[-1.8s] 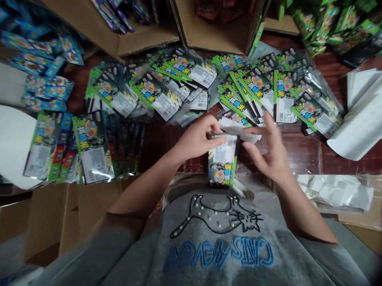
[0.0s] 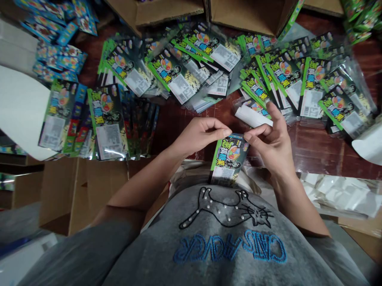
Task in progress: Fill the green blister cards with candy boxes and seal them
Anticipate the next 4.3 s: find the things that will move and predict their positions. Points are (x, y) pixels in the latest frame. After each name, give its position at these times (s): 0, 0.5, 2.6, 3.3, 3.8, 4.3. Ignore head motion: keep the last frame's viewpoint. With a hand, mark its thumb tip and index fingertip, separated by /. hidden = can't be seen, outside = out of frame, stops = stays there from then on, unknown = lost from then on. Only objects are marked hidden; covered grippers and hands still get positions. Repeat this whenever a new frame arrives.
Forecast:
green blister card in clear sleeve: (229, 159) (231, 159) (193, 143) stops
stack of filled blister cards: (113, 124) (113, 124) (111, 132) (149, 138) (146, 141) (146, 134)
right hand: (247, 136)/(268, 101) (253, 144)/(250, 129) (89, 101)/(112, 101) (145, 145)/(140, 133) (168, 145)/(129, 127) (162, 128)/(152, 79)

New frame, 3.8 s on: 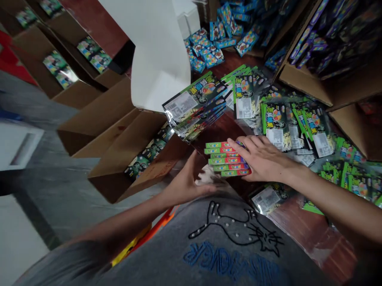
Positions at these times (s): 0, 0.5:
stack of filled blister cards: (230, 159) (247, 165)
right hand: (241, 174)/(227, 141) (273, 179)/(289, 140)

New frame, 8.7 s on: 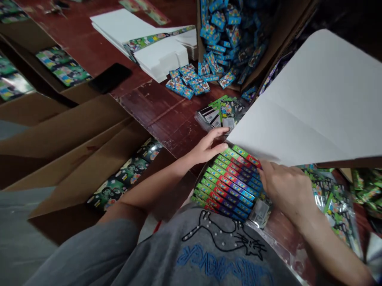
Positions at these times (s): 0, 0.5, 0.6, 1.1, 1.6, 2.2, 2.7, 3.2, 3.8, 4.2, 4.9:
stack of filled blister cards: (236, 170) (222, 178) stops
printed display box with white-lined lid: (232, 176) (229, 174) (228, 174) (231, 184) (232, 184) (221, 176) (217, 175) (220, 183) (220, 183) (219, 186) (221, 187)
green blister card filled with candy boxes: (246, 156) (236, 151) (235, 150) (234, 152) (239, 157) (214, 134) (314, 158) (230, 153) (218, 157) (219, 161) (222, 158)
left hand: (228, 148)/(232, 131) (215, 140)/(219, 143) (215, 139)/(218, 143) (204, 144)/(212, 142) (218, 144)/(223, 149) (212, 153)/(208, 146) (235, 156)/(223, 157) (238, 170)/(235, 167) (187, 169)/(189, 152) (195, 148)/(202, 150) (206, 168)/(210, 160)
right hand: (262, 169)/(260, 168) (237, 160)/(237, 148) (236, 161)/(237, 147) (232, 156)/(228, 151) (240, 160)/(239, 158) (224, 139)/(218, 124) (261, 172)/(261, 148) (241, 162)/(232, 150) (218, 157)/(213, 155) (212, 159)/(206, 156) (243, 156)/(246, 162)

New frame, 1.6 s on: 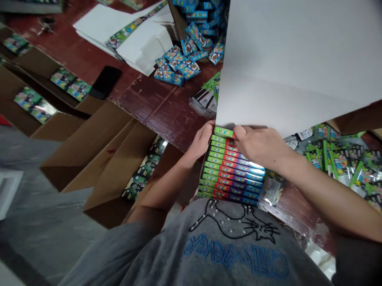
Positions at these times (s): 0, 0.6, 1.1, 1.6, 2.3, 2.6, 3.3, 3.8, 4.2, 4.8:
printed display box with white-lined lid: (234, 164) (219, 157) (219, 158) (223, 166) (223, 166) (220, 169) (221, 172) stops
green blister card filled with candy boxes: (238, 135) (204, 114) (321, 122) (222, 133) (217, 137) (220, 141) (220, 137) (222, 138) (225, 145) (225, 145)
left hand: (211, 126)/(221, 131) (204, 136)/(201, 129) (234, 135)/(223, 139) (238, 150)/(236, 147) (183, 155)/(184, 138) (188, 133)/(198, 135) (204, 152)/(205, 143) (200, 146)/(206, 137) (202, 159)/(212, 155) (205, 153)/(213, 147)
right hand: (238, 138)/(238, 137) (214, 118)/(208, 104) (260, 147)/(259, 121) (235, 139)/(225, 128) (213, 138)/(210, 138) (208, 142)/(204, 141) (238, 132)/(246, 140) (245, 142)/(249, 133) (251, 149)/(245, 140) (256, 147)/(244, 141)

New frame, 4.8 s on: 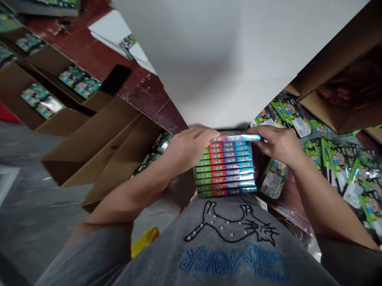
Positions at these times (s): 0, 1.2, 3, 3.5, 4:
printed display box with white-lined lid: (225, 163) (225, 163) (225, 163) (224, 142) (237, 160)
green blister card filled with candy boxes: (228, 138) (222, 139) (219, 120) (219, 120) hidden
left hand: (210, 142)/(218, 137) (213, 156)/(215, 147) (158, 141)/(164, 125) unknown
right hand: (258, 139)/(247, 134) (250, 144)/(238, 139) (213, 181)/(211, 150) (240, 139)/(241, 116) (295, 147)/(290, 105)

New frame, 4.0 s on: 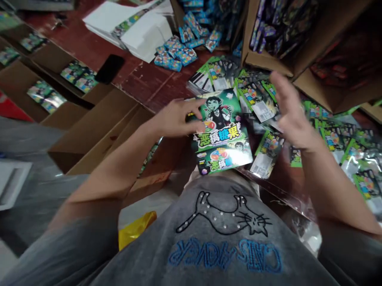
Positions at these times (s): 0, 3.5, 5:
printed display box with white-lined lid: (219, 133) (223, 118) (106, 146)
left hand: (206, 125)/(206, 102) (221, 149)/(224, 136) (89, 159)/(102, 156)
right hand: (274, 115)/(272, 75) (320, 150)/(333, 138) (200, 139)/(208, 135)

